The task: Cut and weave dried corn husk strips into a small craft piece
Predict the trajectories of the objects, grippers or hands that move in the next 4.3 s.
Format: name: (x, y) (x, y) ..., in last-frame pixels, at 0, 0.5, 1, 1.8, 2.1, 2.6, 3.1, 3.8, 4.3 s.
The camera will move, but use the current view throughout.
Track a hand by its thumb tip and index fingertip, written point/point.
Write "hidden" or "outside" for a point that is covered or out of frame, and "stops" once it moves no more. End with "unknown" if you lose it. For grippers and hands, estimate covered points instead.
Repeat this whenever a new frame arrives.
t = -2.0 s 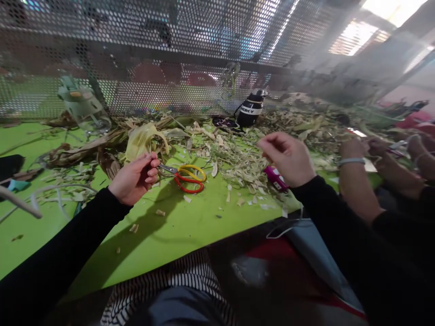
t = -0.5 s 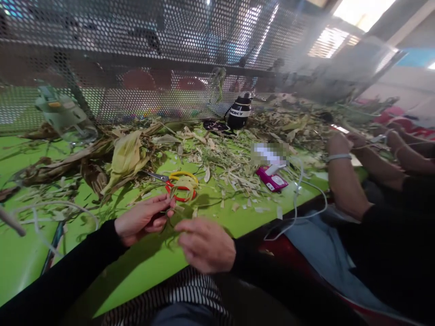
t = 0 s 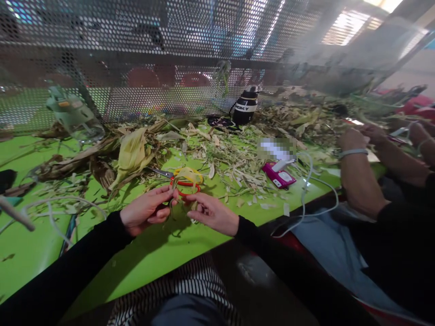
bunch of pale corn husk strips: (177, 195) (184, 188) (193, 184) (186, 181) (176, 183) (174, 182) (177, 181) (189, 196) (163, 165)
left hand: (178, 192)/(178, 197) (170, 185)/(169, 191) (192, 186)/(192, 190) (176, 180)/(177, 183) (173, 179)/(172, 183) (171, 180)/(172, 183) (177, 187)/(179, 191) (183, 202)/(185, 210) (161, 172)/(164, 171)
right hand: (186, 214)/(182, 202) (207, 190)/(209, 194) (199, 182)/(202, 188) (205, 183)/(200, 174) (180, 184)/(181, 188) (176, 186)/(181, 192) (176, 182)/(180, 185) (177, 179)/(182, 181) (169, 188)/(176, 194)

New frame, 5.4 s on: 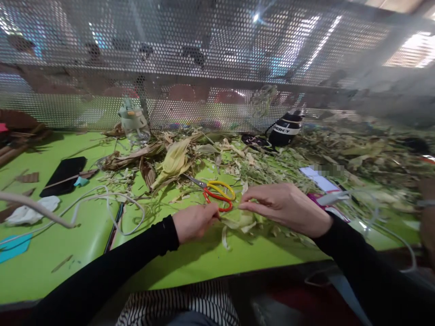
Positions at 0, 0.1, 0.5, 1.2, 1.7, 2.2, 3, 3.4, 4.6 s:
bunch of pale corn husk strips: (235, 218) (231, 209) (229, 195) (203, 178) (201, 189) (202, 183) (208, 222) (205, 223) (204, 224)
left hand: (216, 217)/(214, 218) (210, 212)/(209, 214) (216, 201)/(209, 204) (205, 186)/(198, 188) (202, 186)/(198, 187) (208, 191)/(202, 193) (213, 209)/(210, 212) (208, 206)/(201, 213) (208, 209)/(203, 214)
right hand: (243, 202)/(244, 205) (247, 207)/(252, 211) (253, 160)/(249, 155) (200, 196)/(203, 198) (208, 194)/(209, 198) (211, 192)/(210, 196) (217, 203)/(216, 208) (212, 207)/(213, 212) (210, 196)/(203, 193)

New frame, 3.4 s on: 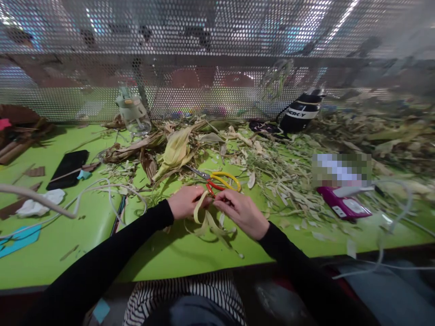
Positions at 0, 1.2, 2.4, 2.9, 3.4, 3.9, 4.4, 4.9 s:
bunch of pale corn husk strips: (209, 216) (207, 217) (211, 206) (213, 206) (211, 203) (210, 204) (211, 205) (215, 208)
left hand: (212, 198)/(204, 206) (211, 201)/(206, 206) (207, 185)/(207, 194) (207, 183)/(206, 192) (209, 188)/(207, 190) (205, 191)/(209, 183) (207, 191)/(206, 189) (212, 196)/(204, 192)
right hand: (215, 200)/(217, 205) (214, 189)/(206, 185) (210, 188)/(204, 180) (210, 186)/(208, 186) (210, 185)/(212, 188) (209, 186)/(212, 191) stops

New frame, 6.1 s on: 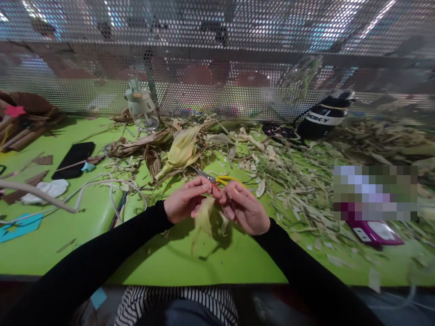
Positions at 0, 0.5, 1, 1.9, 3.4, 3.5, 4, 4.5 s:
bunch of pale corn husk strips: (205, 213) (195, 212) (211, 222) (206, 221) (205, 213) (205, 212) (205, 214) (194, 209)
left hand: (212, 185)/(209, 192) (214, 187)/(208, 194) (219, 211)/(212, 210) (216, 197)/(209, 198) (209, 196)/(214, 189) (209, 195)/(214, 188) (211, 196)/(215, 190) (205, 184)/(204, 181)
right hand: (230, 188)/(230, 196) (219, 194)/(223, 204) (219, 198)/(220, 203) (218, 196)/(218, 200) (216, 195)/(215, 198) (216, 195)/(212, 197) (216, 196)/(218, 200) (219, 197)/(219, 203)

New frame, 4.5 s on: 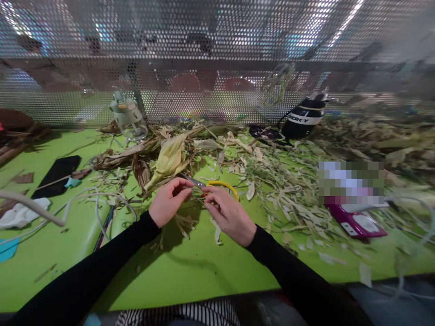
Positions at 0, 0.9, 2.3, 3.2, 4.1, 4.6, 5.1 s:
bunch of pale corn husk strips: (184, 217) (208, 229) (208, 231) (198, 238) (203, 230) (207, 242) (205, 231)
left hand: (193, 190)/(193, 187) (201, 212)/(201, 213) (199, 194)/(203, 209) (199, 197)/(196, 213) (201, 202)/(200, 212) (196, 199)/(201, 193) (206, 215)/(209, 203)
right hand: (208, 202)/(208, 209) (213, 202)/(204, 206) (209, 207)/(210, 212) (201, 212)/(204, 220) (201, 211)/(203, 209) (206, 216)/(203, 218) (212, 203)/(211, 202)

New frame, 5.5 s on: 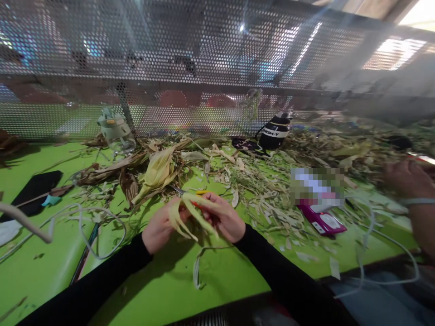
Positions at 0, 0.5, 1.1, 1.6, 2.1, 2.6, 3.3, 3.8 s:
scissors with red and yellow handles: (199, 194) (199, 194) (197, 204) (212, 199) (212, 241) (211, 239) (213, 244) (213, 245)
bunch of pale corn husk strips: (188, 210) (176, 202) (161, 189) (156, 181) (152, 182) (164, 197) (161, 212) (160, 212)
left hand: (192, 211)/(191, 210) (185, 202)/(182, 204) (174, 192)/(174, 193) (171, 185)/(168, 186) (170, 186)/(171, 183) (178, 195)/(177, 190) (182, 207)/(178, 201) (185, 206)/(178, 200)
right hand: (201, 202)/(202, 204) (184, 224)/(183, 218) (207, 197)/(205, 191) (217, 204)/(218, 199) (209, 252)/(216, 246) (209, 247)/(210, 246) (209, 251)/(210, 251) (211, 250)/(212, 256)

